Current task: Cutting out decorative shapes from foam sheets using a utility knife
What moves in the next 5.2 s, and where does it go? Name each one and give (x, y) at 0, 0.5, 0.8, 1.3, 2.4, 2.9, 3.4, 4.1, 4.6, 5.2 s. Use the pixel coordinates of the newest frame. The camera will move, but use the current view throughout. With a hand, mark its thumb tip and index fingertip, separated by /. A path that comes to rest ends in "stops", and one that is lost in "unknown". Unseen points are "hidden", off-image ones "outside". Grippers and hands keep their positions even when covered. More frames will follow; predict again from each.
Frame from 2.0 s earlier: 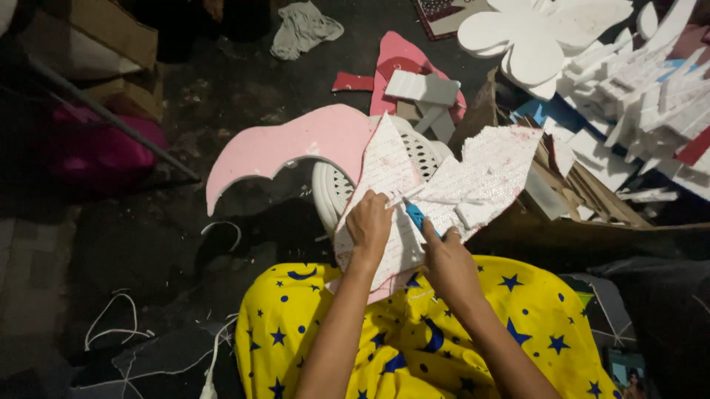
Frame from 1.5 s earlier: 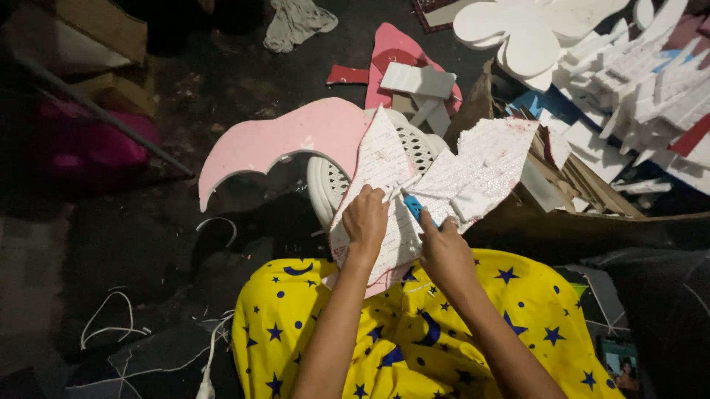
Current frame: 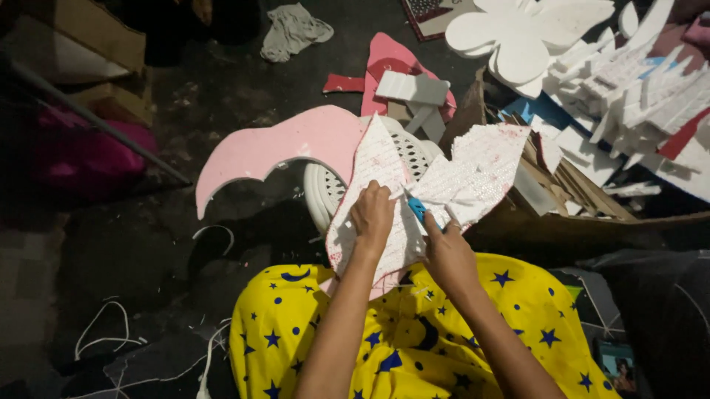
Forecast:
blue utility knife: (419, 211) (419, 205) (422, 207) (419, 201) (433, 195) (448, 193) (451, 209) (477, 221) (494, 220) (419, 219)
thin white foam strip: (401, 193) (400, 192) (401, 194) (399, 192) (402, 191) (380, 169) (372, 174) hidden hidden hidden
left hand: (391, 202)/(387, 199) (392, 202)/(387, 198) (391, 204)/(386, 199) (392, 203)/(387, 197) (392, 202)/(387, 197) (386, 186)/(378, 182) (373, 182)/(372, 186) (382, 246)/(356, 221) (402, 211)/(381, 188) (360, 234)/(358, 215)
right hand: (426, 242)/(428, 213) (424, 233)/(427, 209) (427, 237)/(429, 211) (427, 241)/(428, 201) (436, 237)/(440, 199) (433, 207)/(437, 206) (424, 226)/(432, 227) (449, 242)/(455, 241) (462, 238)/(468, 237) (404, 245)/(411, 241)

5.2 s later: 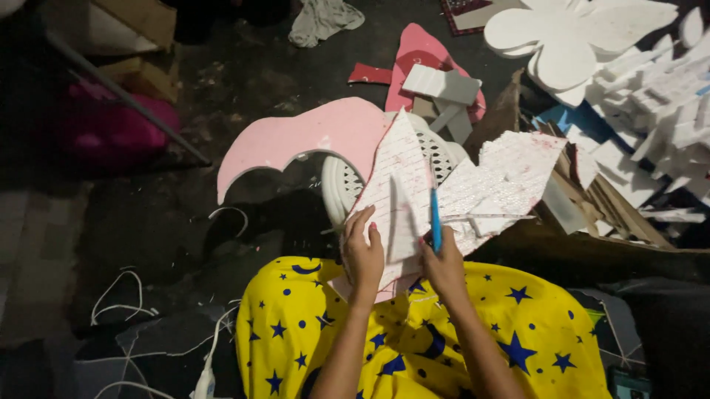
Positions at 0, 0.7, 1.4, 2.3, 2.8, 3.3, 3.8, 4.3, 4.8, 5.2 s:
blue utility knife: (436, 217) (405, 198) (398, 195) (398, 192) (399, 199) (400, 201) (402, 208) (405, 218) stops
left hand: (374, 227)/(375, 209) (387, 194)/(382, 180) stops
right hand: (418, 243)/(425, 240) (408, 220)/(410, 190) (403, 216)/(401, 190) (405, 217)/(402, 190) (407, 223)/(405, 199) (409, 229)/(406, 202) (410, 234)/(407, 205) (413, 247)/(410, 218) stops

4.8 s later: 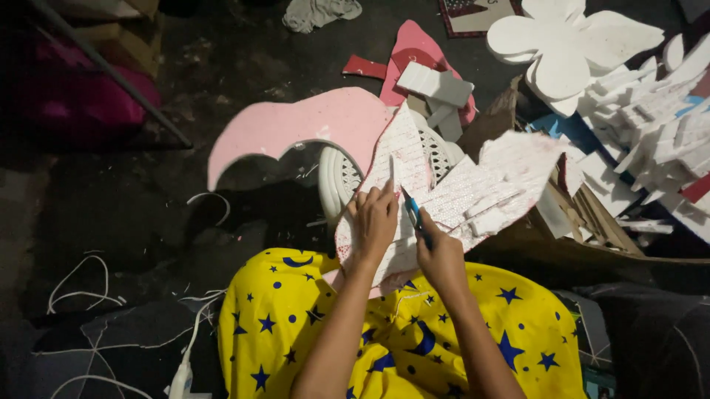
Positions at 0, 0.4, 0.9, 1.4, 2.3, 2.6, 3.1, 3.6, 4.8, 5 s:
blue utility knife: (415, 214) (413, 218) (414, 228) (413, 232) (412, 255) (409, 257) (406, 260) (413, 265) (460, 254) (449, 243)
thin white foam strip: (394, 177) (393, 179) (393, 181) (393, 179) (395, 178) (395, 178) (394, 180) (393, 181) (406, 241) (404, 241)
left hand: (394, 196)/(393, 182) (395, 196)/(392, 180) (394, 197)/(392, 180) (394, 195)/(392, 178) (396, 195)/(393, 179) (397, 196)/(392, 178) (397, 196)/(392, 179) (396, 197)/(391, 177) (417, 215)/(395, 180) (405, 204)/(384, 184)
right hand: (420, 240)/(420, 211) (419, 245)/(419, 216) (419, 256)/(421, 225) (417, 264)/(420, 233) (414, 292)/(421, 256) (411, 294)/(418, 259) (404, 297)/(416, 263) (415, 301)/(424, 268) (458, 284)/(470, 252) (450, 264)/(457, 236)

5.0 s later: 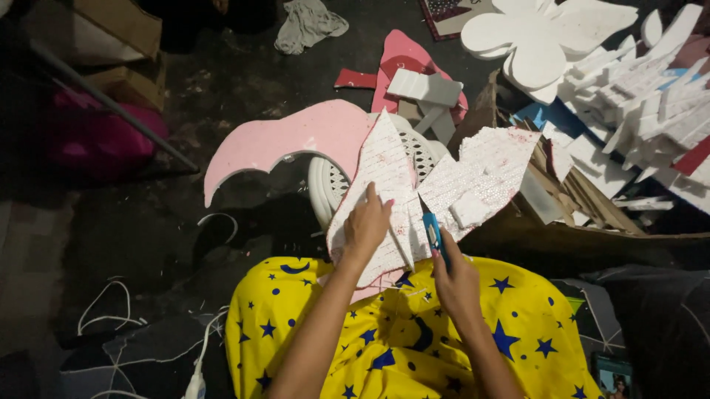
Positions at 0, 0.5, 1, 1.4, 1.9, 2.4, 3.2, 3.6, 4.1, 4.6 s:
blue utility knife: (434, 234) (409, 219) (406, 212) (405, 216) (407, 221) (412, 229) (412, 237) stops
thin white foam strip: (395, 237) (395, 228) stops
left hand: (393, 202)/(373, 185) (386, 201)/(384, 190) (389, 202)/(389, 190) (388, 202)/(388, 190) (386, 201)/(388, 189) (386, 201)/(387, 189) (387, 197)/(386, 187) (385, 197)/(385, 185) (389, 199)/(378, 178) (390, 198)/(378, 178)
right hand: (435, 254)/(441, 227) (412, 238)/(414, 212) (412, 232)/(413, 207) (411, 239)/(412, 213) (413, 244)/(415, 220) (419, 254)/(418, 226) (421, 262)/(419, 235) (417, 260)/(417, 233) stops

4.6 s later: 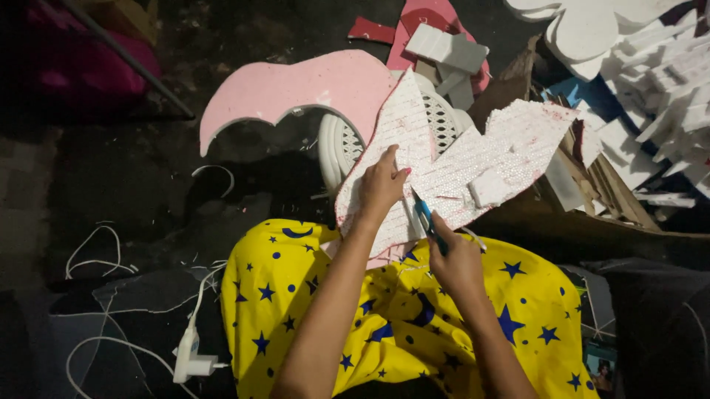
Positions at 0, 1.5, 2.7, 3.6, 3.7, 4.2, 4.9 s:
blue utility knife: (426, 217) (426, 227) (429, 243) (428, 251) (427, 252) (425, 256) (433, 248)
left hand: (406, 171)/(395, 148) (414, 183)/(393, 145) stops
right hand: (429, 244)/(430, 214) (437, 253)/(436, 225) (435, 268)/(437, 240) (437, 282)/(439, 251) (436, 282)/(438, 252) (429, 284)/(435, 256) (439, 276)/(445, 247)

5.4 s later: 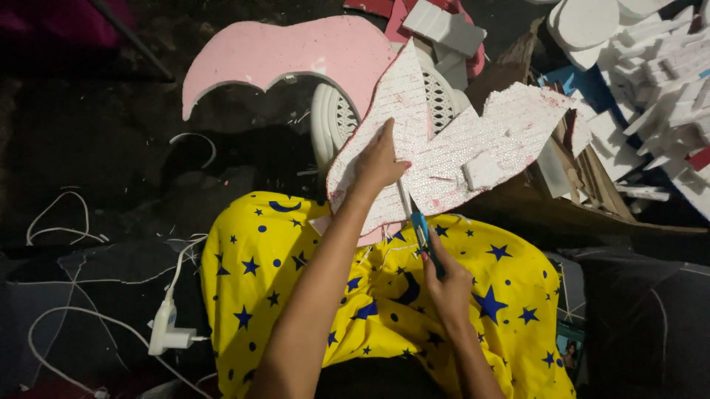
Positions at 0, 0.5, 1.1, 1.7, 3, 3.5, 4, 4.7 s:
blue utility knife: (422, 231) (423, 235) (428, 244) (443, 217) (426, 219) (423, 219) (429, 229) (424, 211)
left hand: (409, 164)/(391, 120) (405, 165)/(393, 120) (401, 168)/(392, 122) (397, 169)/(392, 123) (387, 163)/(390, 119) (396, 166)/(394, 123) stops
right hand: (424, 255)/(431, 228) (426, 258)/(431, 235) (438, 256)/(434, 233) (439, 238)/(453, 213) (435, 252)/(436, 218) (428, 246)/(432, 217) (439, 243)/(440, 219) (426, 236)/(434, 209)

